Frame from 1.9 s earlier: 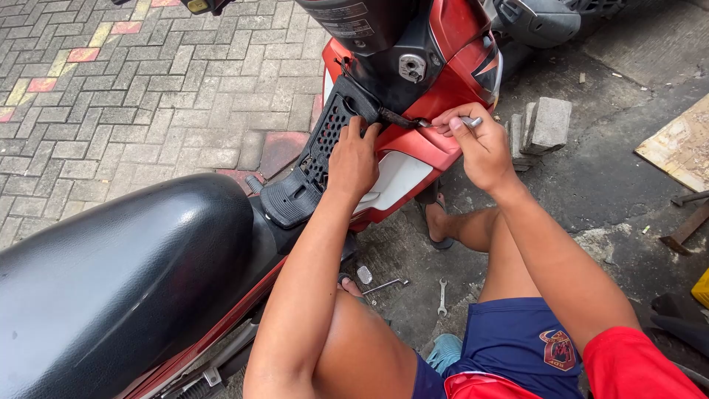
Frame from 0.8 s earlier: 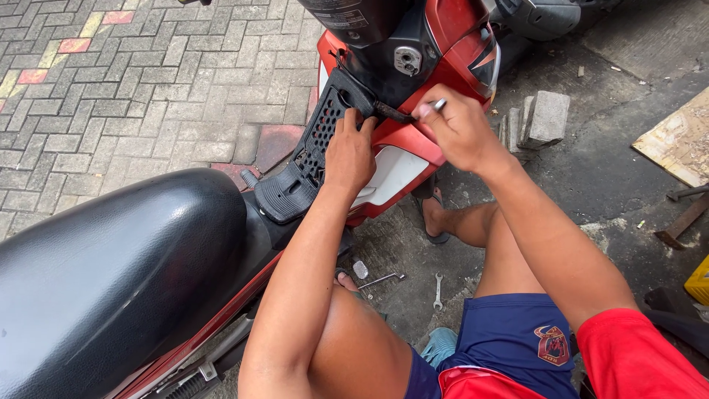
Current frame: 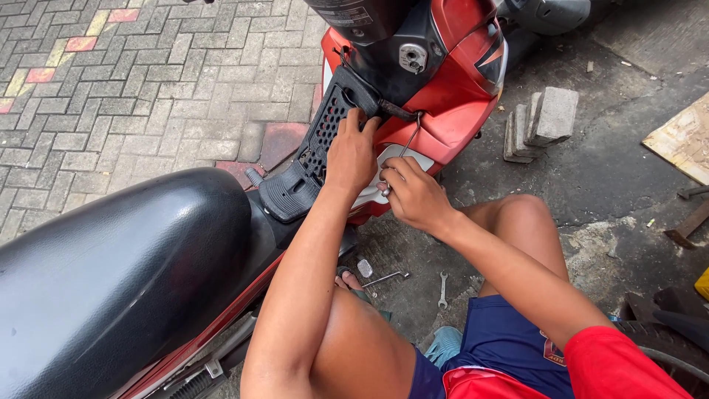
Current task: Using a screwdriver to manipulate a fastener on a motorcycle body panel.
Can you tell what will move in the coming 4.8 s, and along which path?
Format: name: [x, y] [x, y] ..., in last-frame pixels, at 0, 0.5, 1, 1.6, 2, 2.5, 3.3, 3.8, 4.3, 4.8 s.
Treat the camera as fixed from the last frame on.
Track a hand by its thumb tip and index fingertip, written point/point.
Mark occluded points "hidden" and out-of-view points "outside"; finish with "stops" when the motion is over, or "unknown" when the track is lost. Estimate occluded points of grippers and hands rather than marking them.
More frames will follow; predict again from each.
silver offset ring wrench: [403, 152] [454, 128] [449, 114] [417, 123] [400, 149] [424, 147] [425, 99] [416, 121] [404, 147] [442, 134]
left hand: [368, 146]/[376, 124] [369, 143]/[375, 123] [369, 143]/[376, 124] [370, 141]/[376, 124] [367, 141]/[376, 123] [367, 141]/[375, 124] [368, 140]/[377, 122] [367, 137]/[377, 122] [365, 137]/[375, 123] [395, 134]/[401, 118]
right hand: [390, 180]/[383, 178] [465, 128]/[451, 133] [454, 102]/[442, 118] [411, 120]/[406, 132] [387, 181]/[382, 181] [414, 164]/[407, 169] [420, 84]/[412, 102] [406, 123]/[404, 131] [383, 179]/[381, 180] [451, 141]/[436, 146]

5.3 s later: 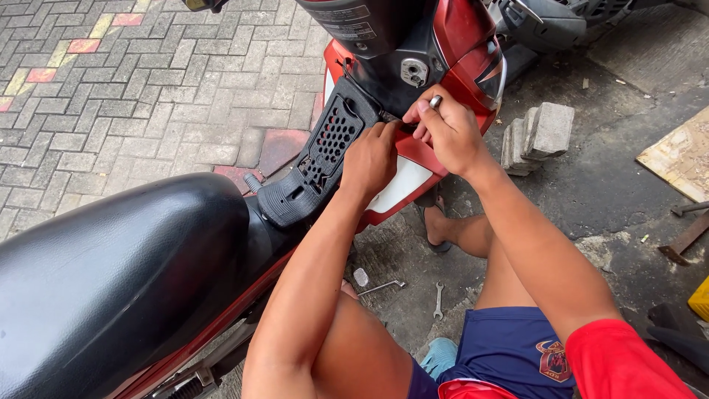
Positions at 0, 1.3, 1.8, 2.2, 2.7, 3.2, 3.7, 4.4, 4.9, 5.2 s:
silver offset ring wrench: [427, 113] [437, 180] [451, 184] [449, 179] [456, 135] [443, 120] [430, 121] [414, 159] [444, 129] [429, 128]
left hand: [392, 142]/[398, 126] [430, 160]/[429, 169] [443, 164]/[443, 170] [439, 157]/[438, 159] [392, 148]/[390, 130] [380, 157]/[381, 112] [373, 161]/[380, 114] [352, 153]/[368, 116] stops
right hand: [423, 101]/[416, 116] [438, 207]/[420, 198] [464, 204]/[443, 191] [454, 207]/[451, 200] [471, 138]/[464, 138] [453, 107]/[446, 112] [431, 111]/[431, 118] [397, 192]/[398, 184] [453, 127]/[448, 136] [430, 125]/[428, 131]

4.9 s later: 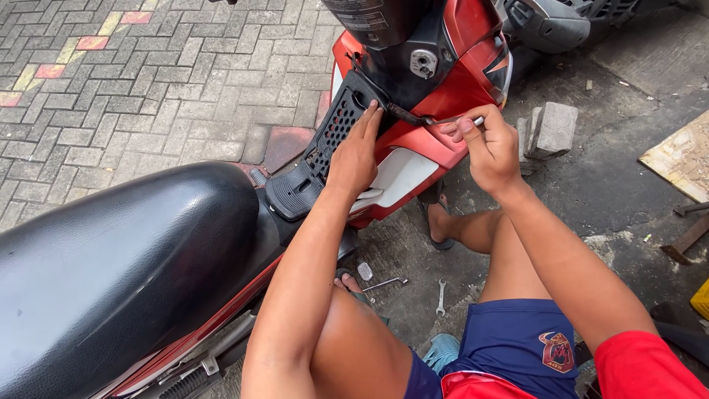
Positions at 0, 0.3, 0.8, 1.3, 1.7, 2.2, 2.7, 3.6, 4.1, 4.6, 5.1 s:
silver offset ring wrench: [454, 120] [440, 118] [409, 155] [440, 142] [449, 117] [423, 125] [406, 152] [452, 113] [430, 124] [411, 153] [445, 132]
right hand: [463, 118]/[458, 127] [441, 115]/[439, 122] [385, 193]/[394, 190] [438, 161]/[436, 162] [455, 113]/[452, 124] [411, 133]/[411, 136] [383, 187]/[386, 183] [472, 110]/[465, 118] [422, 132]/[421, 138] [389, 191]/[395, 192] [446, 146]/[443, 152]

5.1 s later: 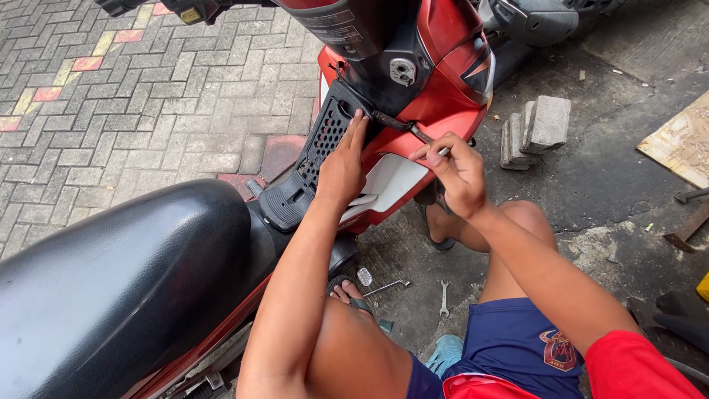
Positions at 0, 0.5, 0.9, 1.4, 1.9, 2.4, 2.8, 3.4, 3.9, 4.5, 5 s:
silver offset ring wrench: [429, 140] [428, 118] [408, 137] [397, 158] [403, 162] [432, 126] [416, 118] [395, 159] [407, 158] [418, 117] [399, 148]
right hand: [430, 154]/[429, 160] [430, 112]/[426, 121] [397, 148]/[398, 149] [377, 194]/[380, 193] [386, 198]/[386, 198] [441, 125]/[437, 133] [413, 112]/[408, 121] [374, 198]/[375, 197] [394, 193]/[393, 189] [417, 111]/[412, 119] [378, 177]/[379, 174]

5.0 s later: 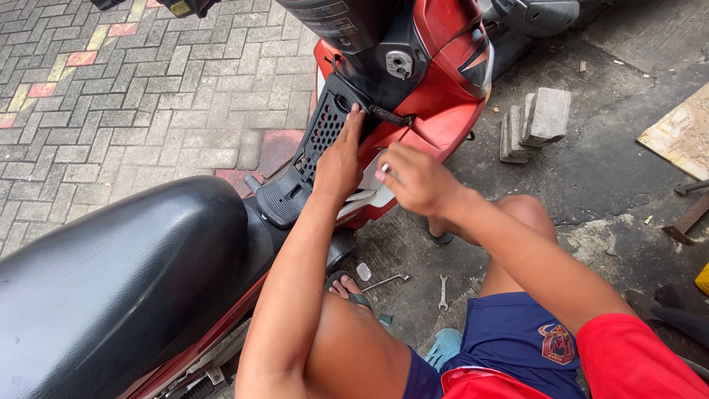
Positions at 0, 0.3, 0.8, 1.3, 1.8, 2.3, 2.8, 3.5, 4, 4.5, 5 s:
silver offset ring wrench: [399, 142] [394, 154] [404, 164] [432, 119] [404, 131] [397, 154] [432, 161] [446, 133] [419, 132] [396, 157] [422, 145]
left hand: [351, 153]/[363, 111] [348, 155]/[365, 111] [349, 153]/[363, 112] [349, 154]/[363, 114] [349, 154]/[364, 114] [348, 151]/[365, 110] [381, 128]/[387, 108] [391, 124]/[394, 106] [319, 155]/[319, 145] [323, 163]/[322, 150] [365, 143]/[374, 125]
right hand: [378, 172]/[379, 169] [372, 195]/[378, 194] [387, 198]/[386, 199] [440, 120]/[439, 125] [394, 141]/[392, 144] [375, 190]/[379, 192] [423, 192]/[422, 195] [452, 152]/[448, 161] [409, 149]/[412, 152] [375, 198]/[376, 193] [421, 177]/[415, 174]

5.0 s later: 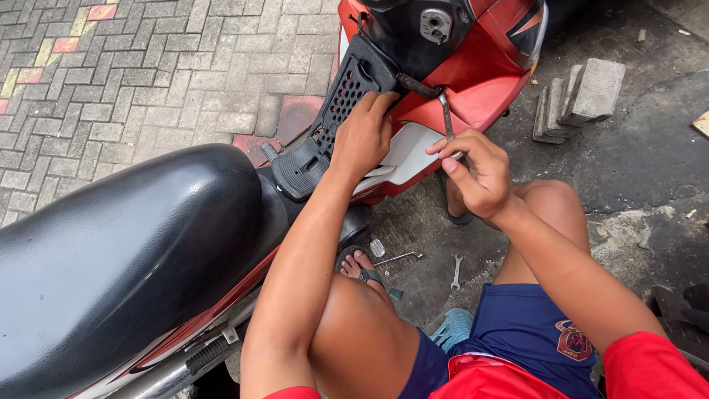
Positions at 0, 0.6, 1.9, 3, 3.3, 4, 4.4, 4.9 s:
silver offset ring wrench: [449, 124] [472, 95] [465, 118] [416, 128] [415, 132] [449, 124] [455, 92] [434, 107]
left hand: [386, 117]/[397, 98] [417, 124]/[433, 88] [403, 121]/[414, 86] [394, 127]/[413, 88] stops
right hand: [444, 160]/[438, 156] [484, 109]/[472, 115] [481, 139]/[469, 146] [382, 170]/[390, 166] [385, 178]/[391, 174] [447, 152]/[441, 153] [458, 93]/[453, 104] [423, 119]/[421, 122]

